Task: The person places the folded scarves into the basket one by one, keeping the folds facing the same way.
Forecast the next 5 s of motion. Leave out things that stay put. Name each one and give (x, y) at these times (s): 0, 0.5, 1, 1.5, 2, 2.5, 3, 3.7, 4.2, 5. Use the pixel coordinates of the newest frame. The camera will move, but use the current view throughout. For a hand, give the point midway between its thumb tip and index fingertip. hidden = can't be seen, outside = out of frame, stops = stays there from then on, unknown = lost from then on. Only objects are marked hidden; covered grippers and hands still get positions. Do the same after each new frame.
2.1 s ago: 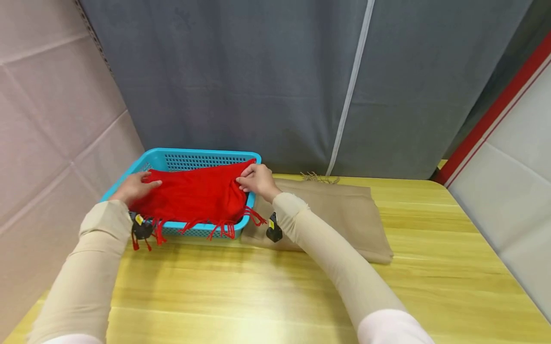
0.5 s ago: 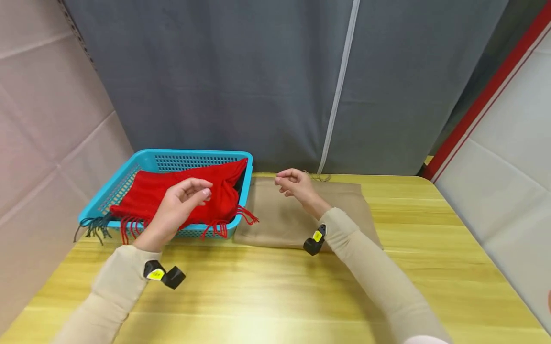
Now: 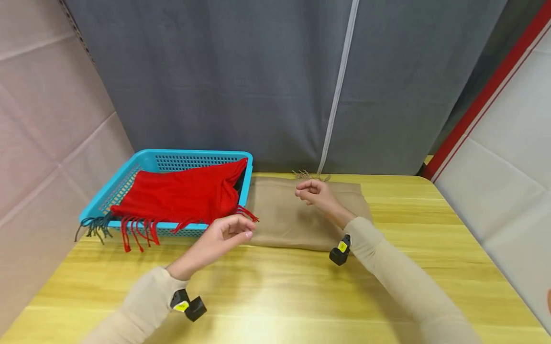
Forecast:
beige fringed scarf: (307, 214) (307, 214) (307, 214) (307, 214) (307, 214) (309, 216) (311, 216) (316, 225) (319, 231) (321, 248)
left hand: (251, 233) (264, 250) (259, 242) (245, 242) (242, 243) (251, 233) (257, 227) (253, 230) (254, 225) (254, 222)
right hand: (298, 191) (324, 200) (344, 206) (362, 211) (370, 207) (363, 211) (365, 214) (374, 229) (378, 242) (378, 277)

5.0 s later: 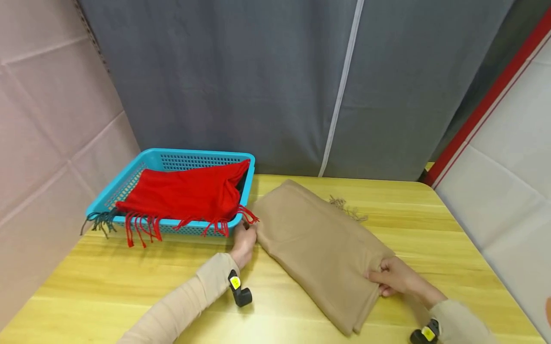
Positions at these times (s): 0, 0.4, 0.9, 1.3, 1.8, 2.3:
beige fringed scarf: (319, 249) (319, 260) (317, 265) stops
left hand: (254, 222) (256, 220) (257, 221) (254, 237) (280, 285) (304, 316)
right hand: (376, 280) (370, 307) (368, 333) (370, 333) (369, 334) (364, 336)

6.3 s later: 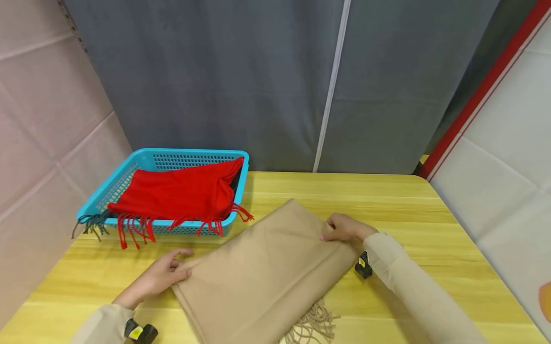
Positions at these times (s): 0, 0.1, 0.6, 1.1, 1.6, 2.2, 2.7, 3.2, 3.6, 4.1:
beige fringed scarf: (265, 273) (265, 273) (258, 277) (256, 281) (257, 281) (258, 282) (257, 282) (256, 282) (255, 283) (252, 284)
left hand: (191, 263) (189, 259) (186, 247) (187, 246) (172, 272) (187, 299) (192, 297) (192, 291) (187, 284) (177, 276)
right hand: (326, 239) (328, 244) (333, 261) (334, 274) (332, 274) (326, 273) (319, 261) (313, 255) (310, 255) (311, 259)

